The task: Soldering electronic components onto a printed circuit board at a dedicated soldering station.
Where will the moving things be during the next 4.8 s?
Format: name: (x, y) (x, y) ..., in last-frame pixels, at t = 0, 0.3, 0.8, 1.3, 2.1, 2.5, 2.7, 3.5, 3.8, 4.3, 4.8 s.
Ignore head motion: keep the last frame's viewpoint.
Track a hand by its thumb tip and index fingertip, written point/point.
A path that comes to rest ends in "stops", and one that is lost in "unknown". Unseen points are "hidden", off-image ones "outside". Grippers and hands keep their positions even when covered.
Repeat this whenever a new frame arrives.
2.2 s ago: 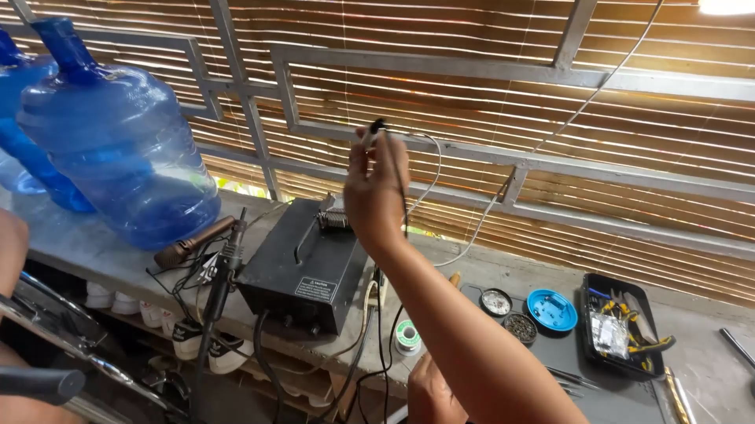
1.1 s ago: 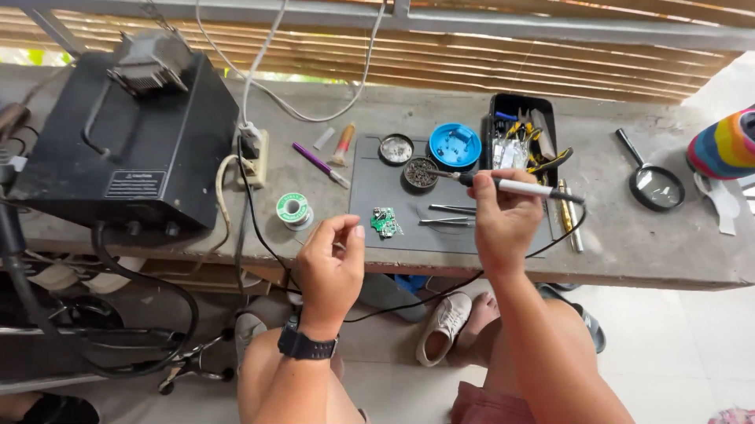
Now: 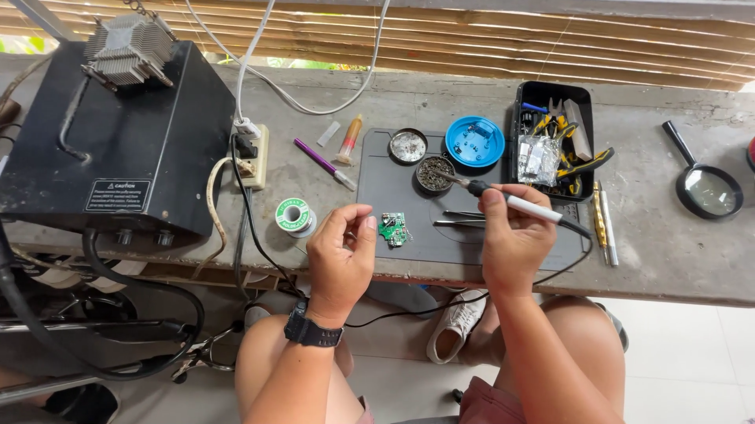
soldering iron with white handle: (507, 199) (493, 197) (494, 195) (520, 198) (502, 195) (495, 196) (497, 196) (516, 234) (505, 266) stops
left hand: (366, 217)/(368, 210) (368, 217)/(370, 210) (371, 215)/(373, 210) (368, 214)/(370, 209) (367, 218)/(370, 213) (369, 218)/(373, 214) (368, 219)/(371, 213) (368, 242)/(379, 208) (369, 240)/(378, 213) (371, 236)/(371, 239) (368, 238)/(370, 223)
right hand: (490, 189)/(506, 188) (475, 191)/(492, 187) (472, 189)/(490, 183) (509, 185)/(510, 194) (482, 182)/(494, 193) (474, 182)/(489, 191) (478, 183)/(494, 190) (505, 224)/(511, 223) (490, 267)/(498, 255) (488, 262)/(493, 261) (484, 263)/(491, 263)

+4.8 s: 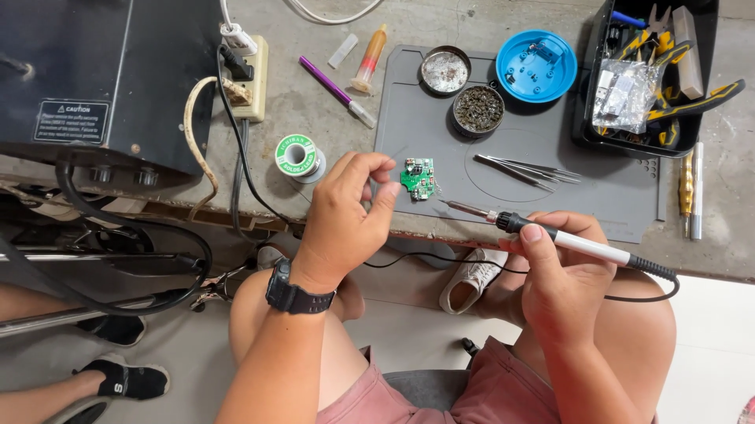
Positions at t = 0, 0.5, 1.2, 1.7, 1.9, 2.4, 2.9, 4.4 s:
soldering iron with white handle: (554, 237) (558, 237) (571, 240) (588, 240) (591, 241) (598, 231) stops
small green circuit board: (418, 178) (419, 188) (423, 193) (439, 191) stops
short piece of solder wire: hidden hidden (412, 154) (439, 158) (445, 140) hidden hidden hidden
left hand: (389, 187)/(392, 168) (409, 204)/(413, 144) (415, 194)/(410, 154) (420, 161)/(427, 159) (430, 148)/(437, 139) (446, 111)/(450, 117) (455, 116)/(455, 125) (452, 114)/(452, 124)
right hand: (531, 225)/(538, 225) (536, 226)/(542, 224) (547, 230)/(557, 226) (561, 231)/(575, 227) (566, 230)/(578, 226) (570, 219)/(584, 216) (566, 224)/(580, 220) (566, 224)/(580, 220)

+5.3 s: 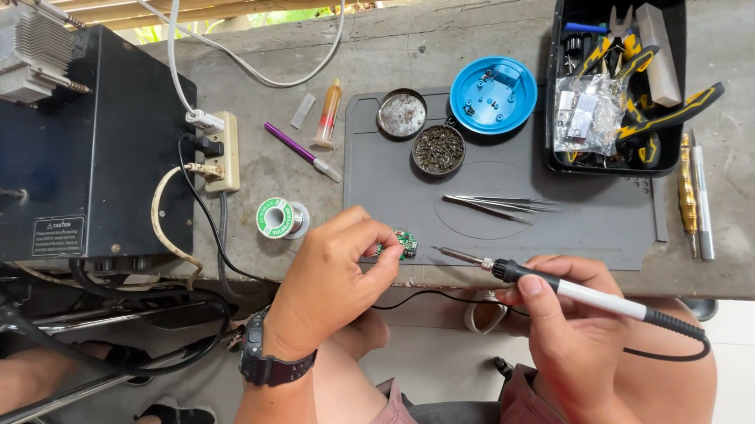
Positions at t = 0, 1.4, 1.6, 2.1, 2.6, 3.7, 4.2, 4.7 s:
soldering iron with white handle: (557, 285) (537, 295) (535, 294) (532, 293) (531, 292) (533, 292) stops
right hand: (529, 278)/(541, 273) (504, 288)/(518, 282) (503, 287)/(517, 282) (501, 287)/(515, 281) (502, 286)/(515, 280) (503, 285)/(516, 279) stops

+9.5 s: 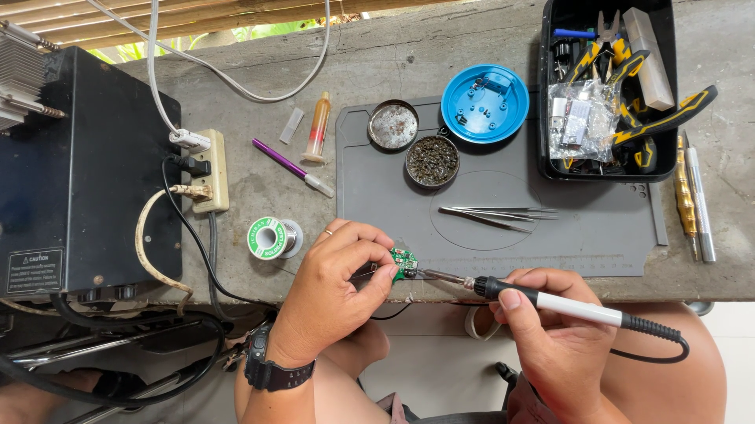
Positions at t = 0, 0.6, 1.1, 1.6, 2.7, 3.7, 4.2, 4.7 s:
soldering iron with white handle: (538, 299) (538, 299) (538, 299) (548, 297) (567, 292) (563, 297) (551, 303) (549, 300)
small green circuit board: (403, 264) (403, 264) (403, 264) (403, 264) (400, 263) (390, 262) (381, 267) (380, 269)
short piece of solder wire: (366, 274) (366, 275) (363, 273) (363, 274) (387, 208) stops
left hand: (388, 263)/(387, 270) (389, 264)/(388, 269) (386, 261)/(382, 269) (385, 261)/(383, 269) (405, 284)/(394, 258) (383, 279)/(385, 249) (363, 281)/(376, 249) (362, 281)/(375, 255)
right hand: (509, 293)/(519, 286) (509, 292)/(520, 286) (510, 290)/(521, 285) (519, 291)/(528, 286) (539, 285)/(547, 279) (533, 292)/(547, 280) (521, 297)/(537, 287) (521, 297)/(534, 285)

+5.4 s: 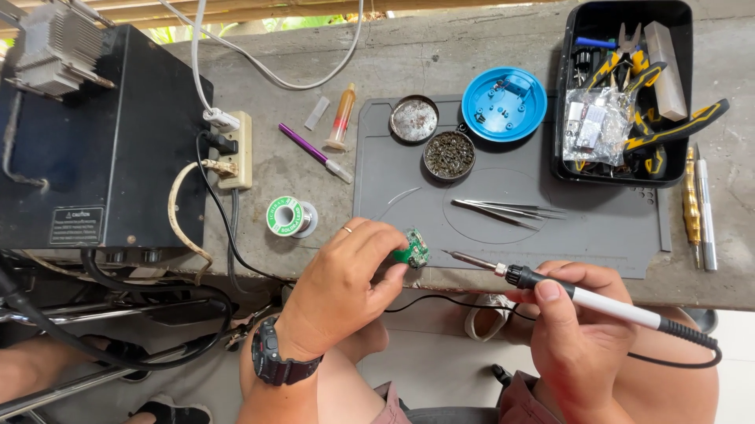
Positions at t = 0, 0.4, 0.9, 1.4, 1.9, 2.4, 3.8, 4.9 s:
soldering iron with white handle: (573, 293) (580, 294) (571, 302) (562, 305) (559, 304) (561, 304) (557, 300) (555, 293)
small green circuit board: (410, 249) (423, 258) (427, 257) (426, 260) stops
left hand: (393, 263)/(403, 249) (419, 271)/(414, 247) (422, 267)/(424, 247) (424, 272)/(424, 250) (423, 273)/(423, 251) (426, 277)/(422, 251) (435, 288)/(413, 255) (434, 288)/(412, 256)
right hand: (546, 284)/(556, 279) (553, 282)/(564, 281) (542, 290)/(555, 288) (531, 294)/(547, 291) (529, 293)/(544, 292) (531, 294)/(546, 292) (530, 285)/(540, 288) (527, 280)/(535, 283)

